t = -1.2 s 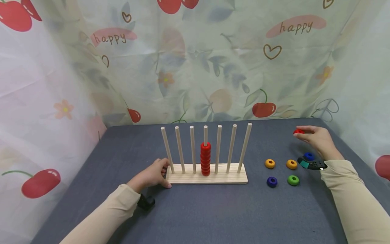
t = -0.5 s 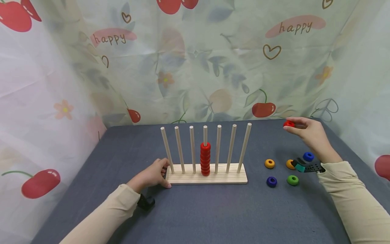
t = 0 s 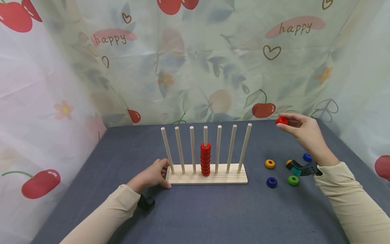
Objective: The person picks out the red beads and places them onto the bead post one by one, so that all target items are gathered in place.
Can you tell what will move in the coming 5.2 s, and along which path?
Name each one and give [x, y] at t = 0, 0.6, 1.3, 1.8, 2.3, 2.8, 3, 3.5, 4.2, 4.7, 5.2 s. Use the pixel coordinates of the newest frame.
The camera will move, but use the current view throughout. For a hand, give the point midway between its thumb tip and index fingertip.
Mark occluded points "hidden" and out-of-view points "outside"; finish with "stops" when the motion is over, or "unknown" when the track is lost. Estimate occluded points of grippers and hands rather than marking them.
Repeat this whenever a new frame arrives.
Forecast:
red wooden bead: [282, 121] [276, 117] [259, 114] [243, 115] [226, 116] [217, 118] [216, 118] [212, 119] [209, 121] [207, 124] [206, 125]
right hand: [274, 120] [268, 116] [254, 114] [238, 115] [222, 116] [213, 119] [212, 120] [208, 120] [206, 121] [203, 124] [204, 126]

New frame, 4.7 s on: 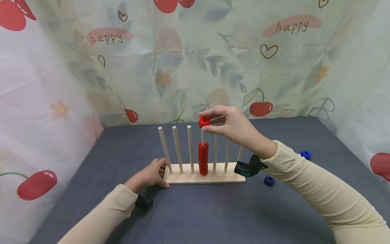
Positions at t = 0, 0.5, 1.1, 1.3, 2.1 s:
red wooden bead: [204, 123] [203, 124] [204, 141] stops

